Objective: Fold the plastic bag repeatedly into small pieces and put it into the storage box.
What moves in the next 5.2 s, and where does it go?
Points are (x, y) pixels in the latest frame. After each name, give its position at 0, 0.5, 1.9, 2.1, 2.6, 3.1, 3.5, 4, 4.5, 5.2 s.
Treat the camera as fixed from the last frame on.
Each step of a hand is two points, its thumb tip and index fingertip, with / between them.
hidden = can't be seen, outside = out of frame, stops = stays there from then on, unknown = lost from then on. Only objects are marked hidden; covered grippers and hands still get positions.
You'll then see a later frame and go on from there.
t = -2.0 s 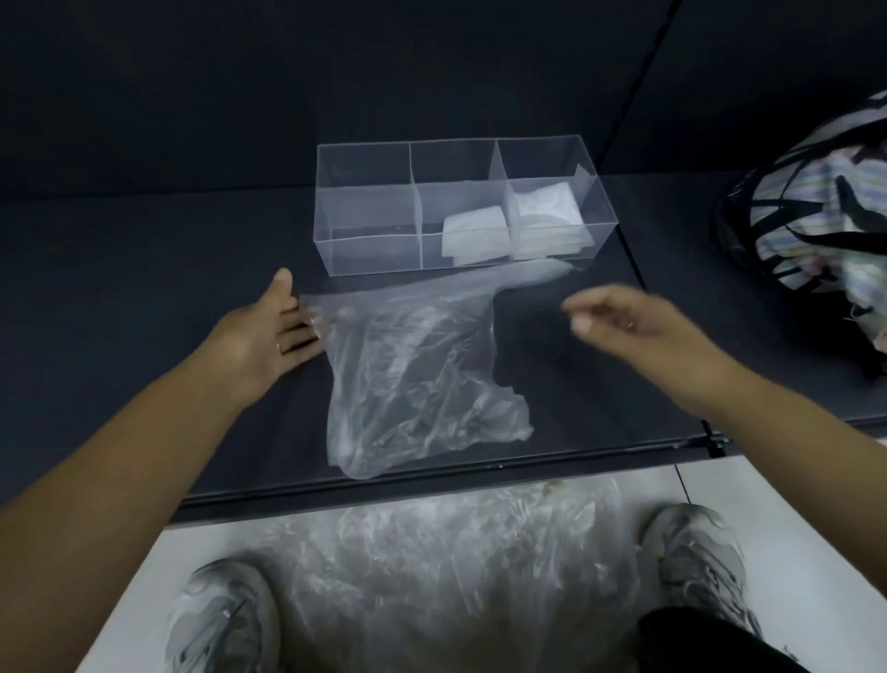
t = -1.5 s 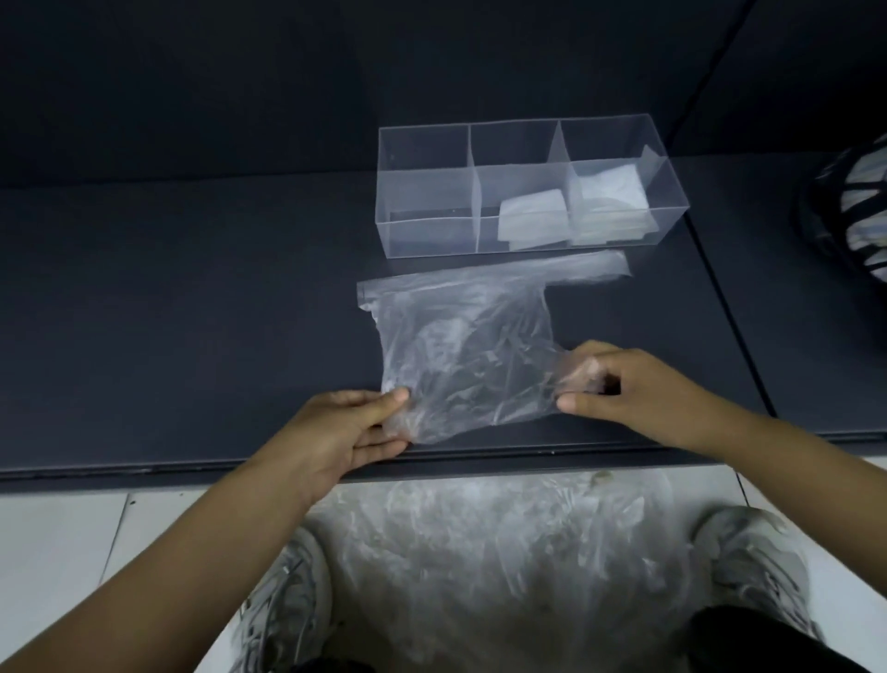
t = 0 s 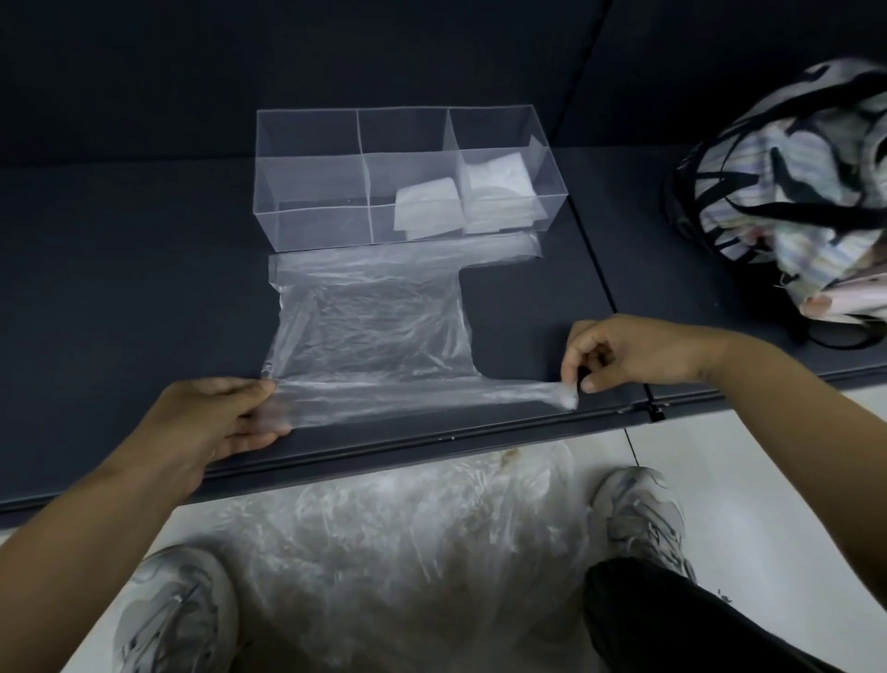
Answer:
clear plastic bag: (377, 330) (376, 333) (306, 326) (305, 329) (280, 329) (366, 344) (383, 341) (386, 340) (382, 381) (389, 357)
left hand: (275, 384)/(275, 391) (275, 385)/(276, 393) (503, 338)/(477, 312) (488, 342)/(465, 343) (418, 301)/(411, 309) (321, 359)/(290, 303) (323, 405)/(274, 350) (326, 405)/(273, 355) (341, 375)/(304, 311) (383, 422)/(360, 338)
right hand: (578, 396)/(565, 391) (565, 418)/(554, 400) (496, 325)/(490, 333) (493, 327)/(492, 335) (492, 337)/(508, 353) (557, 368)/(560, 382) (613, 378)/(614, 384) (610, 362)/(618, 350) (366, 334)/(367, 278) (414, 393)/(424, 325)

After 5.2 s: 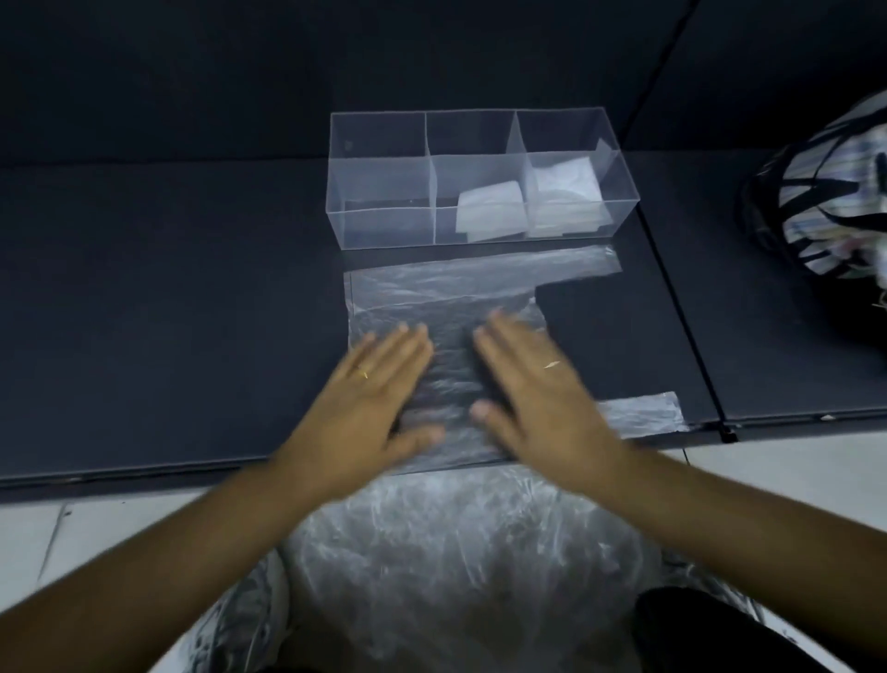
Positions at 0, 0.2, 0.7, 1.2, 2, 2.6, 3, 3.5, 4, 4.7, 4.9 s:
clear plastic bag: (450, 358) (447, 366) (427, 371) (428, 342) (460, 324) (439, 342) (442, 342) (449, 343) (441, 341) (498, 328) (458, 339)
left hand: (444, 423)/(422, 338) (390, 483)/(409, 422) (316, 415)/(336, 411) (329, 310)/(324, 333) (401, 384)/(361, 309) (418, 394)/(388, 322) (434, 412)/(429, 367) (416, 385)/(430, 368) (319, 335)/(326, 342) (454, 409)/(430, 333) (456, 408)/(432, 341)
right hand: (474, 396)/(486, 327) (467, 495)/(448, 413) (616, 392)/(606, 400) (584, 298)/(597, 318) (372, 348)/(372, 298) (518, 386)/(519, 352) (521, 373)/(522, 382) (502, 365)/(494, 359) (515, 325)/(522, 330) (431, 354)/(423, 306) (470, 382)/(473, 313)

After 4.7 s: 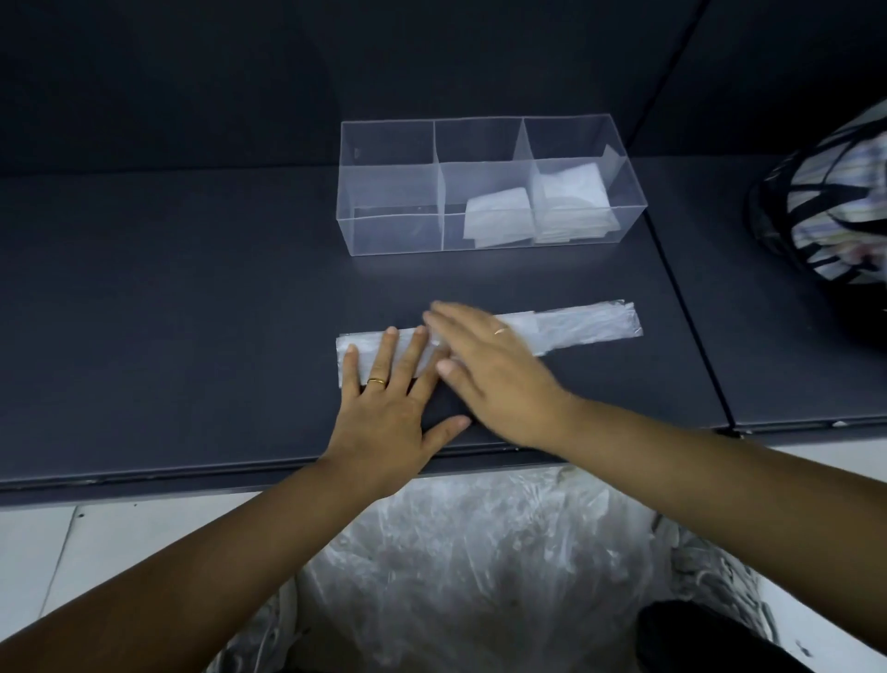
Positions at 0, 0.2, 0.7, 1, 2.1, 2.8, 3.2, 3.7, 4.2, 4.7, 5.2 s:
clear plastic bag: (506, 333) (466, 345) (477, 341) (491, 356) (475, 381) (471, 378) (464, 362) (464, 360) (455, 361) (467, 395) (498, 187)
left hand: (463, 414)/(439, 338) (464, 412)/(440, 347) (462, 412)/(438, 347) (442, 401)/(441, 337) (447, 337)/(459, 343) (468, 434)/(488, 391) (455, 362)/(447, 397) (456, 376)/(460, 328) (466, 388)/(434, 319) (498, 407)/(484, 293) (402, 233)/(405, 234)
right hand: (440, 359)/(432, 312) (479, 387)/(481, 318) (601, 316)/(604, 314) (625, 372)/(634, 365) (527, 404)/(529, 387) (527, 396)/(521, 383) (489, 382)/(487, 373) (474, 361)/(478, 362) (472, 368)/(487, 373) (475, 374)/(466, 350) (528, 179)/(537, 186)

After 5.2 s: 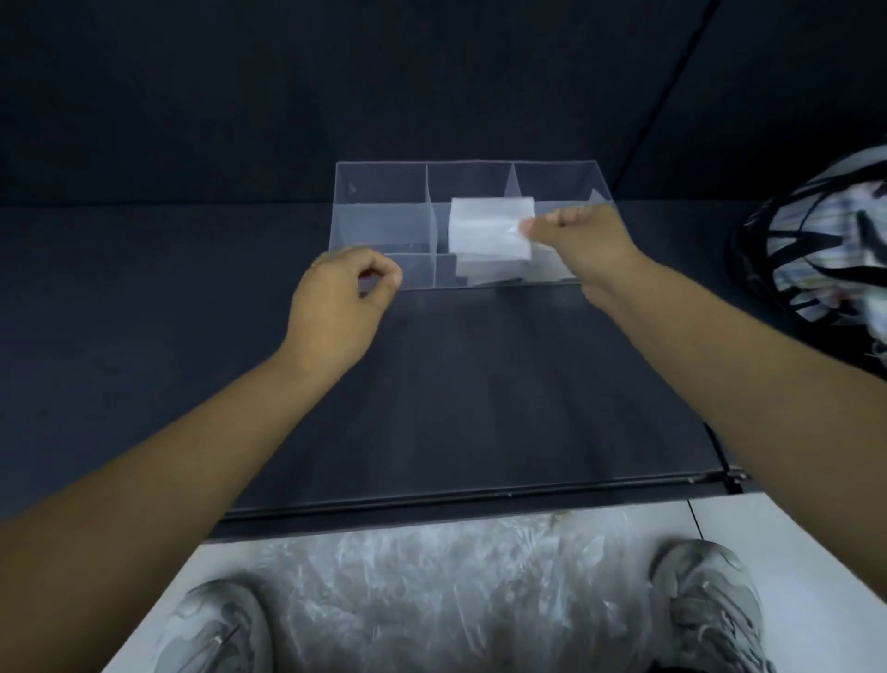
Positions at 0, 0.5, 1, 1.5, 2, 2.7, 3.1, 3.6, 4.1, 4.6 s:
clear plastic bag: (489, 228) (483, 250) stops
clear plastic bag: hidden hidden hidden (521, 650) (508, 447) (472, 466) (505, 431) (438, 431) (400, 421) (406, 407)
left hand: (394, 273)/(397, 274) (428, 341)/(405, 272) (421, 473)/(405, 402) (423, 448)/(418, 407) (423, 370)/(428, 382) (468, 392)/(473, 379) (400, 398)/(386, 399) (405, 300)/(405, 318) (358, 308)/(354, 324) (342, 307)/(339, 320)
right hand: (520, 221)/(528, 228) (522, 229)/(536, 214) (517, 650)/(490, 582) (508, 582)/(526, 588) (593, 308)/(586, 321) (526, 394)/(542, 416) (609, 345)/(600, 356) (581, 351)/(572, 363) (520, 429)/(521, 410) (605, 332)/(614, 335)

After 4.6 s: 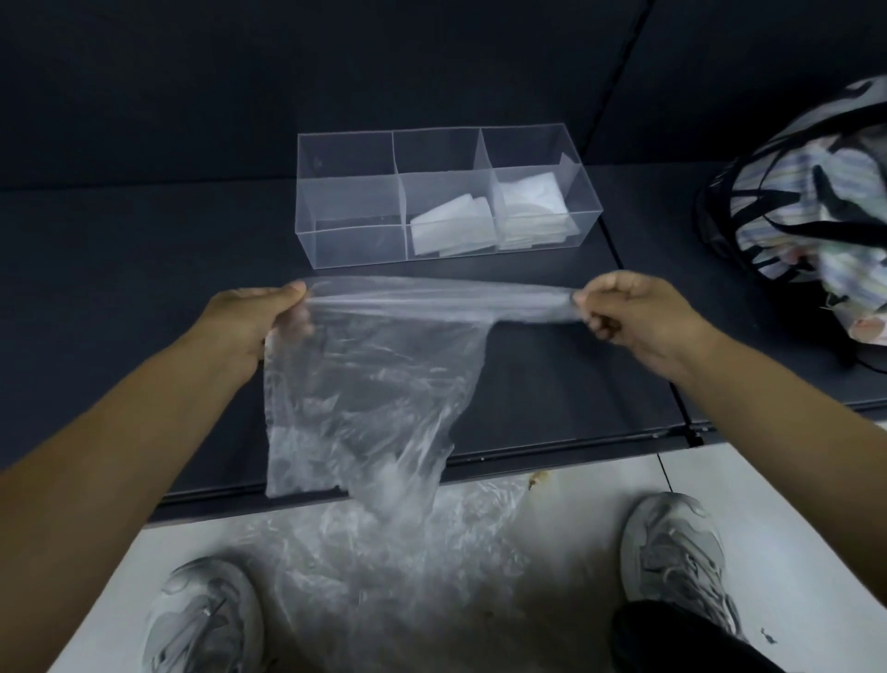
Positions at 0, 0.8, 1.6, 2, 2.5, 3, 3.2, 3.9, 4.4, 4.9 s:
clear plastic bag: (377, 382) (366, 352) (410, 354) (410, 356) (421, 362) (420, 363) (420, 363) (431, 370) stops
left hand: (308, 284)/(305, 298) (283, 411)/(287, 422) (318, 421)/(322, 427) (322, 424)/(320, 428) (339, 437)/(339, 459) (332, 438)/(332, 456) (333, 438)/(334, 456) (332, 440)/(333, 456) (340, 448)/(341, 470) (341, 444)/(339, 471)
right hand: (571, 298)/(579, 300) (437, 386)/(424, 393) (607, 437)/(565, 382) (570, 404)/(585, 400) (611, 360)/(626, 345) (630, 383)/(588, 370) (639, 420)/(595, 401) (654, 409)/(647, 403) (609, 349)/(620, 378) (605, 391)/(600, 383)

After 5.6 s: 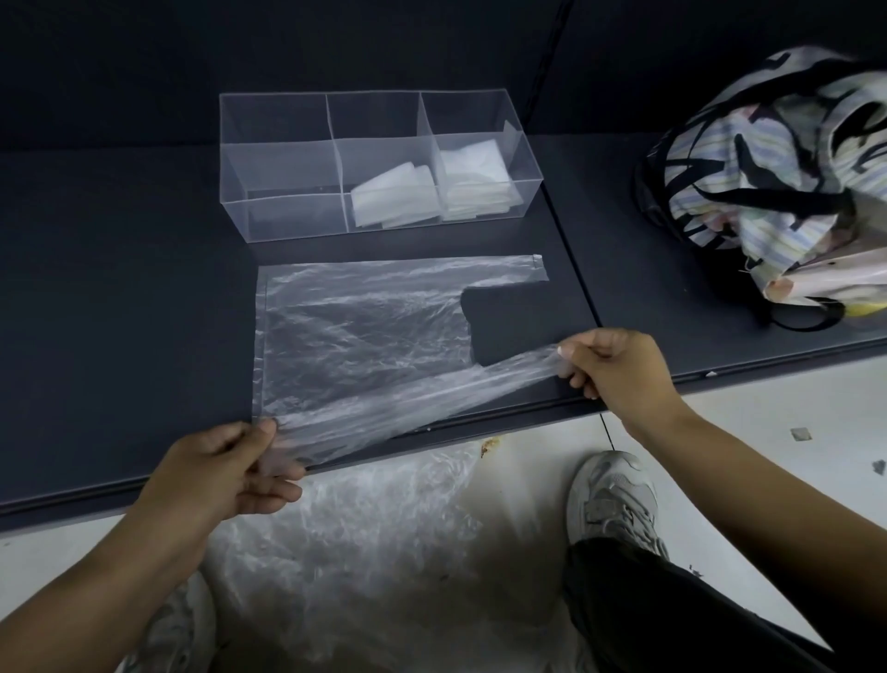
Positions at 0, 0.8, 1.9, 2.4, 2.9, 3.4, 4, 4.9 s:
clear plastic bag: (371, 350) (370, 356) (403, 353) (398, 360) (404, 359) (386, 353) (349, 357) (358, 339)
left hand: (274, 420)/(283, 441) (283, 432)/(290, 451) (334, 392)/(302, 333) (341, 378)/(297, 310) (343, 349)/(310, 284) (323, 458)/(353, 437) (226, 371)/(246, 373) (349, 381)/(324, 311)
right hand: (565, 348)/(557, 354) (570, 347)/(566, 350) (320, 403)/(326, 338) (477, 337)/(509, 282) (471, 285)/(490, 238) (408, 478)/(392, 415) (557, 331)/(557, 349) (489, 267)/(489, 240)

